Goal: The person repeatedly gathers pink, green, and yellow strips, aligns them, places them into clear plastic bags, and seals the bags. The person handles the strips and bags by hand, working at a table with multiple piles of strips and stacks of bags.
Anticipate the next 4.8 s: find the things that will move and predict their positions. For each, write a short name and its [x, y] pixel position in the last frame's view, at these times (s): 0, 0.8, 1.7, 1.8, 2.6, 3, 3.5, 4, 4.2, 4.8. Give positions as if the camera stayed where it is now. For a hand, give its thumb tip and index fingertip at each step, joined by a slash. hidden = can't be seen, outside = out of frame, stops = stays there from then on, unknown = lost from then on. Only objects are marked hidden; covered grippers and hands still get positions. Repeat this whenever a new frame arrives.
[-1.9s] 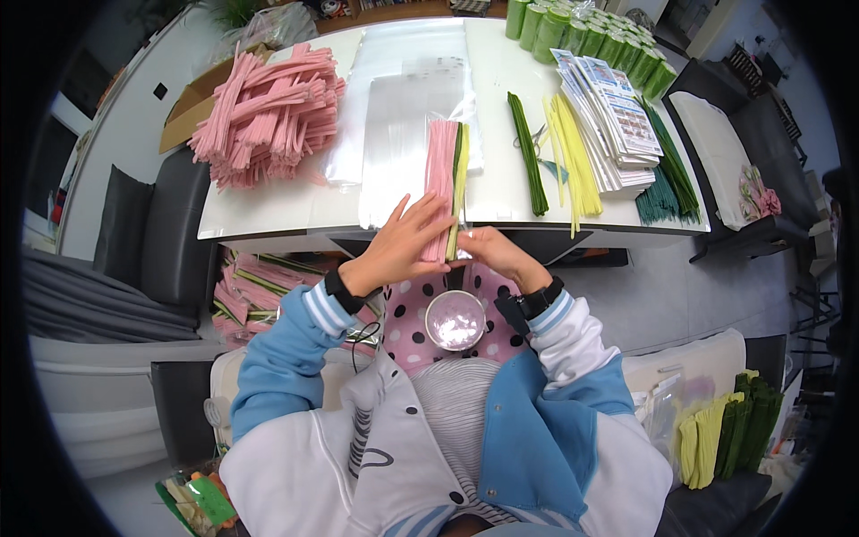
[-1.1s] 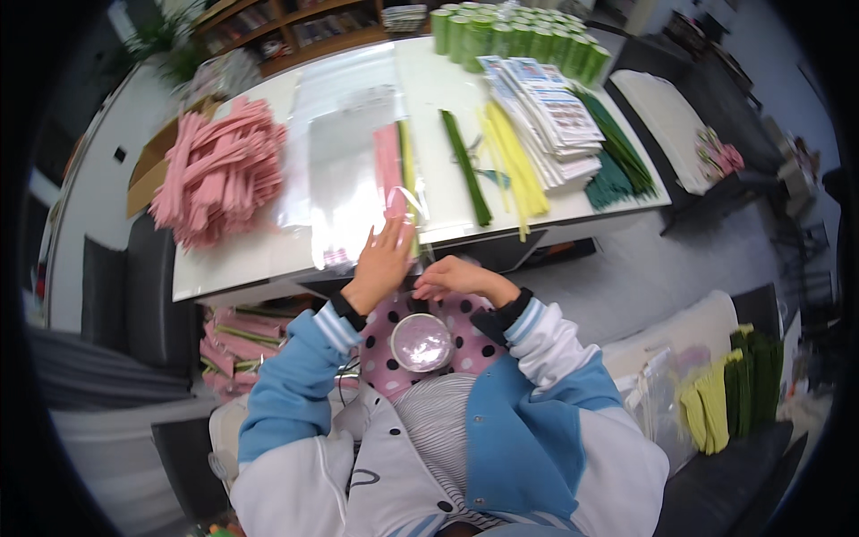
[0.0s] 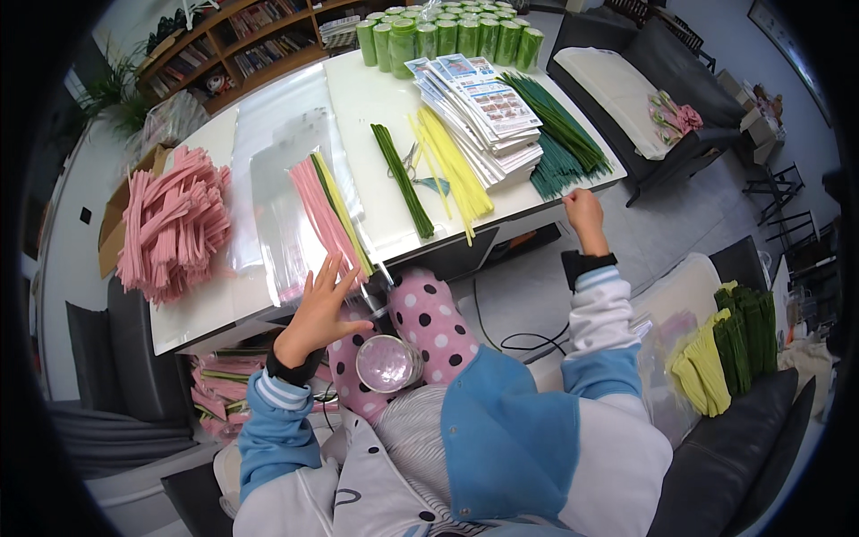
thin dark green wire stems: [558, 181] [407, 335] [451, 331] [449, 329] [384, 258] hidden hidden hidden hidden hidden
left hand: [365, 327]/[358, 269] [366, 287]/[388, 298] [367, 317]/[360, 324] [369, 315]/[362, 322] [365, 306]/[365, 312] [350, 306]/[355, 310] [340, 310]/[346, 318] [343, 303]/[348, 313] [345, 296]/[350, 306] [335, 295]/[342, 301]
right hand: [567, 197]/[571, 203] [485, 385]/[479, 389] [517, 380]/[513, 390] [514, 377]/[510, 387] [410, 289]/[404, 295] [365, 299]/[367, 290] [354, 313]/[352, 305] [354, 315]/[353, 308] [360, 309]/[361, 302] [412, 351]/[414, 348]

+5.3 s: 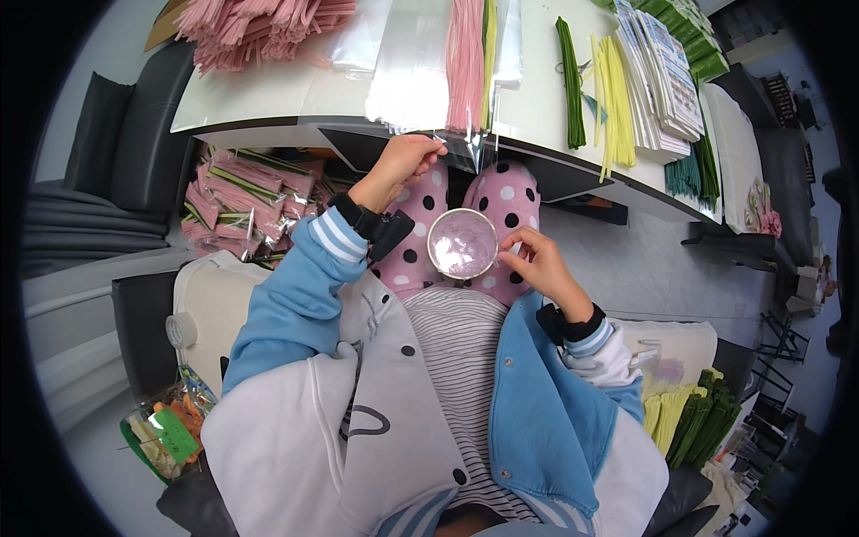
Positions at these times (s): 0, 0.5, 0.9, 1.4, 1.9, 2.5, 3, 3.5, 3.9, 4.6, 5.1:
clear bag of pink, green and yellow strips: [470, 64] [472, 61] [497, 13] [506, 1] outside outside [469, 60] [463, 77] [458, 81] [461, 90] [433, 17]
left hand: [440, 144]/[443, 154] [433, 144]/[446, 125] [459, 32]/[455, 19] outside outside outside [451, 134]/[470, 130] [441, 150]/[446, 159] [442, 146]/[440, 164] [462, 157]/[462, 158] [396, 142]/[402, 143]
right hand: [504, 259]/[507, 248] [518, 185]/[516, 168] [559, 46]/[570, 40] outside outside outside [500, 141]/[497, 128] [491, 151]/[481, 158] [490, 147]/[480, 161] [478, 144]/[477, 155] [500, 122]/[482, 146]

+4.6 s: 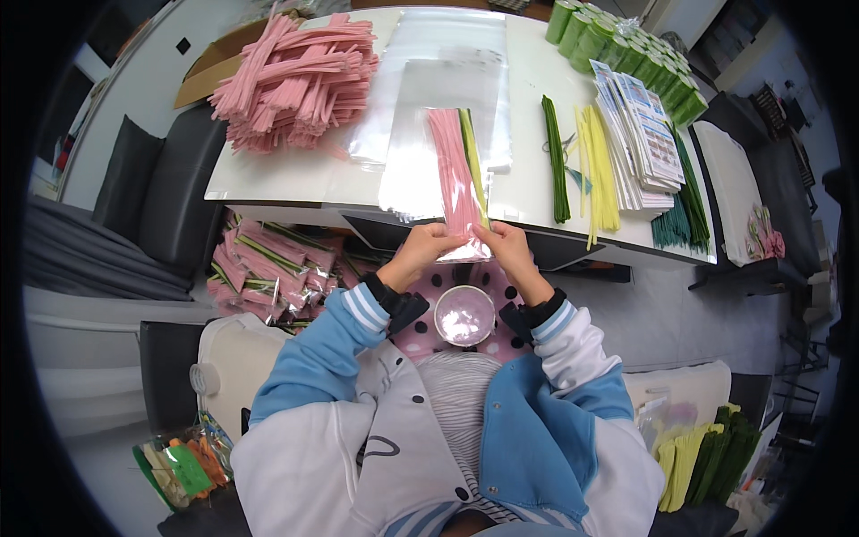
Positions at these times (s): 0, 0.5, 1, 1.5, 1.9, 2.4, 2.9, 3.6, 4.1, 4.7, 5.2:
clear bag of pink, green and yellow strips: [459, 179] [428, 123] [229, 255] hidden hidden hidden hidden hidden hidden hidden hidden
bundle of mostly pink strips: [247, 67] [247, 67] [247, 67] [253, 58] [249, 52] [511, 121] [447, 204] [469, 196] [478, 172] [484, 183] [491, 189]
bundle of dark green strips: [556, 158] [556, 158] [556, 158] [556, 158] [556, 158] [556, 158] [556, 158] [555, 139] [521, 172] [537, 183] [537, 189]
left hand: [462, 239]/[463, 240] [403, 233]/[409, 232] [209, 241]/[193, 243] [254, 93]/[237, 79] [237, 79]/[230, 75] [440, 194]/[432, 165] [447, 147]/[477, 145] [487, 131]/[484, 135] [496, 118]/[489, 122] [504, 143]/[506, 126] [509, 150]/[516, 134]
right hand: [476, 227]/[476, 236] [490, 210]/[476, 231] [522, 218]/[513, 230] [530, 229]/[520, 241] [529, 230]/[520, 240] [464, 184]/[463, 155] [434, 268]/[427, 255] [555, 189]/[568, 171] [546, 251]/[553, 223] [550, 263]/[561, 243] [552, 266]/[562, 246]

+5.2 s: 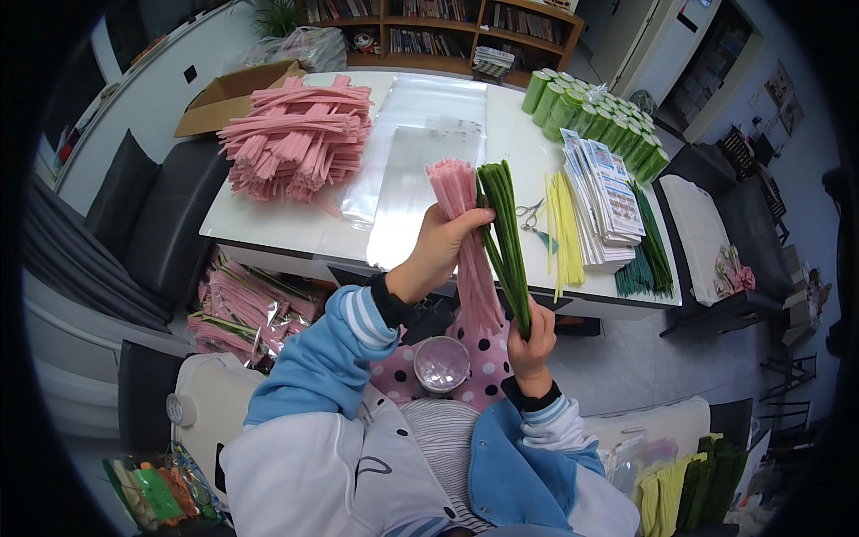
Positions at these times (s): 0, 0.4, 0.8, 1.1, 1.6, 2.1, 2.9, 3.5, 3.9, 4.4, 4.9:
bundle of mostly pink strips: [468, 247] [471, 250] [468, 249] [455, 249] [425, 240] [457, 256] [464, 259] [454, 266] [460, 269] [466, 252] [457, 256]
bundle of dark green strips: [507, 247] [516, 246] [530, 243] [547, 252] [528, 230] stops
few yellow strips: hidden hidden hidden hidden hidden [557, 226] [483, 245] hidden hidden hidden hidden
few yellow strips: hidden hidden hidden hidden hidden hidden hidden [563, 238] [570, 232] [496, 243] [485, 245]
left hand: [485, 214]/[491, 201] [492, 224]/[495, 212] [493, 229]/[494, 209] [466, 214]/[467, 202] [418, 188]/[419, 183] [469, 196]/[474, 201] [467, 197]/[478, 205] [460, 209]/[465, 216] [473, 213]/[478, 210] [465, 186]/[479, 185] [449, 192]/[461, 196]
right hand: [521, 315]/[530, 297] [519, 316]/[524, 296] [501, 319]/[510, 299] [516, 299]/[510, 302] [541, 257]/[553, 259] [558, 268]/[559, 272] [502, 333]/[504, 333] [556, 285]/[563, 296] [571, 273]/[563, 283] [518, 326]/[517, 330] [507, 333]/[509, 339]

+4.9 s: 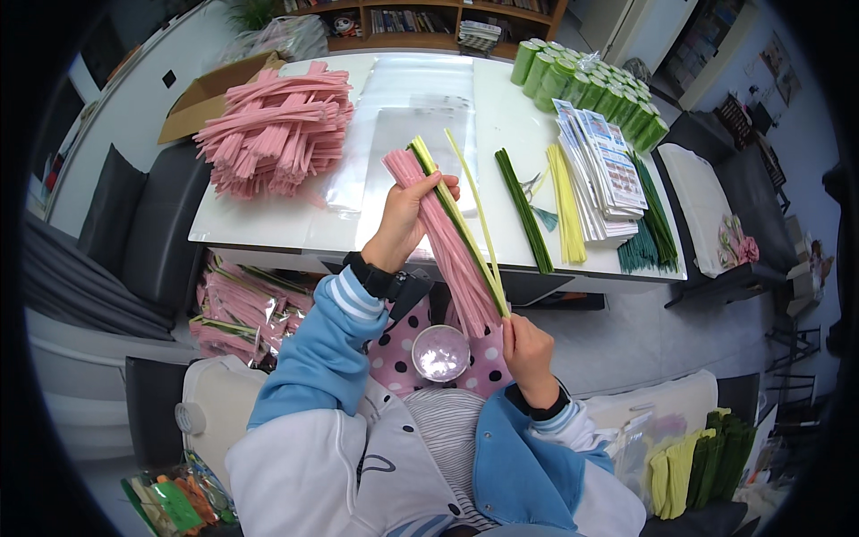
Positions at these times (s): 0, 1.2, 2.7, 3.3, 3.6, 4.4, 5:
bundle of mostly pink strips: [448, 242] [468, 249] [399, 244] [332, 284] [369, 283] [373, 283] [380, 286]
left hand: [435, 174]/[449, 177] [489, 211]/[494, 212] [413, 198]/[423, 192] [336, 223]/[342, 223] [386, 228]/[392, 230] [389, 230]/[394, 232] [402, 238]/[408, 240]
right hand: [506, 320]/[509, 326] [493, 231]/[501, 217] [424, 214]/[421, 182] [430, 236]/[432, 208] [434, 251]/[433, 222] [438, 265]/[432, 240] [435, 248]/[430, 237]

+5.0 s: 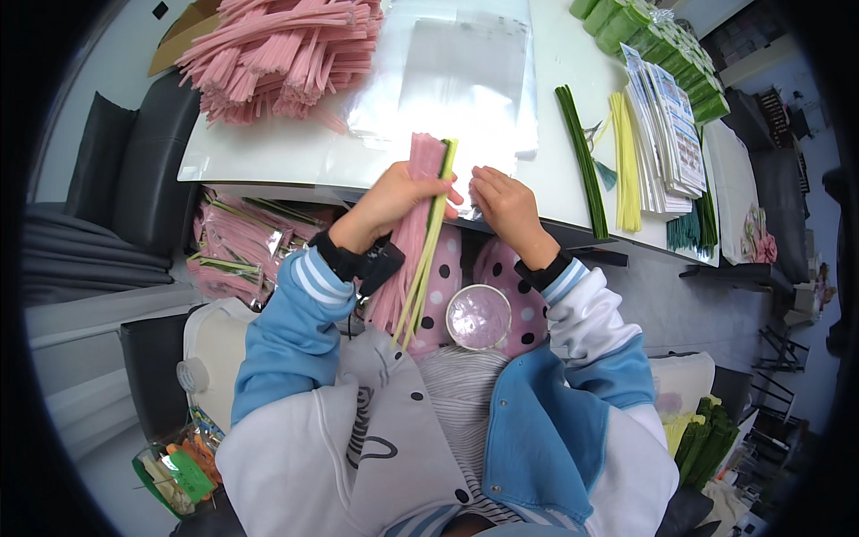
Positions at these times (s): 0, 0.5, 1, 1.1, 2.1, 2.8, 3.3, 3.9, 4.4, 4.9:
bundle of mostly pink strips: [416, 239] [421, 269] [437, 274] [437, 276] [446, 275] [442, 259] [452, 267] [450, 263] [457, 252] [448, 245]
clear plastic bag: [481, 121] [497, 118] [511, 125] [512, 127] [528, 163] [498, 183] [487, 205] [472, 224] [479, 228] [464, 227]
left hand: [449, 182]/[454, 183] [469, 220]/[470, 217] [483, 222]/[483, 215] [487, 227]/[486, 220] [499, 224]/[498, 225] [452, 258]/[463, 276] [468, 272]/[476, 276] [432, 348]/[449, 333] [444, 338]/[447, 318] [434, 307]/[437, 288]
right hand: [481, 192]/[477, 178] [490, 177]/[491, 174] [503, 186]/[506, 184] [497, 194]/[502, 191] [489, 187]/[479, 189] [481, 154]/[472, 155] [477, 160]/[469, 159] [487, 150]/[479, 153] [482, 143]/[474, 146] [471, 136]/[466, 141]

